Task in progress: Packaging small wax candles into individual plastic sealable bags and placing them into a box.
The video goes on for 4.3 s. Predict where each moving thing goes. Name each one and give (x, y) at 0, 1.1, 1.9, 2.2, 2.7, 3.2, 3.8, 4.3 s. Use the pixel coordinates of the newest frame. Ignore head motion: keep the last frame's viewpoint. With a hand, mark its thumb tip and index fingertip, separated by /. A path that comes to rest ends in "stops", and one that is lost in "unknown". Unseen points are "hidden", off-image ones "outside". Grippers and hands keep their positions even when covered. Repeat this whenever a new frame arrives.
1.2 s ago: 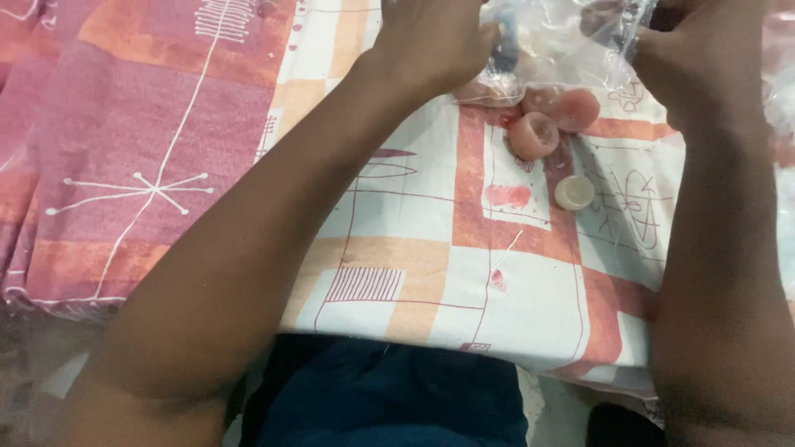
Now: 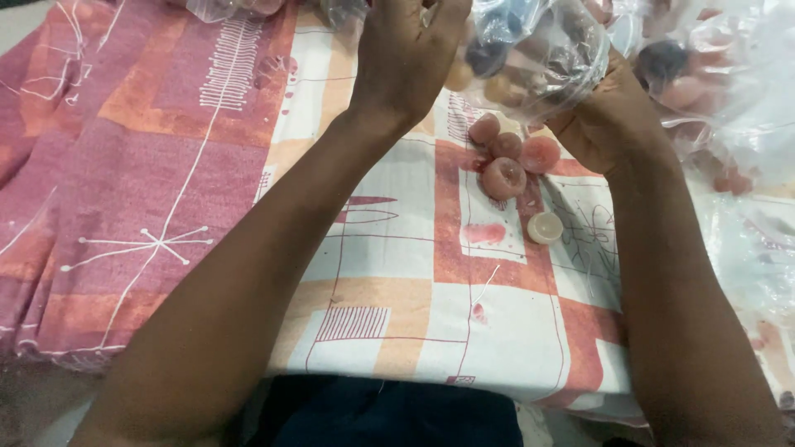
clear zip bag of colored candles: (528, 52) (484, 42) (509, 55) (502, 78) (497, 88) (499, 102) (496, 104) (493, 91)
small yellow wax candle: (501, 89) (553, 128) (521, 166) stops
left hand: outside/(443, 19) (491, 47)/(480, 31) (470, 76)/(468, 55) (475, 8)/(462, 15) outside (497, 27)/(488, 13) (524, 30)/(511, 31) outside/(483, 13)
right hand: (545, 73)/(536, 19) (565, 110)/(545, 87) (624, 8)/(629, 15) (596, 33)/(603, 12) (594, 39)/(592, 18) (565, 56)/(567, 57) (540, 54)/(549, 58) (567, 39)/(582, 84)

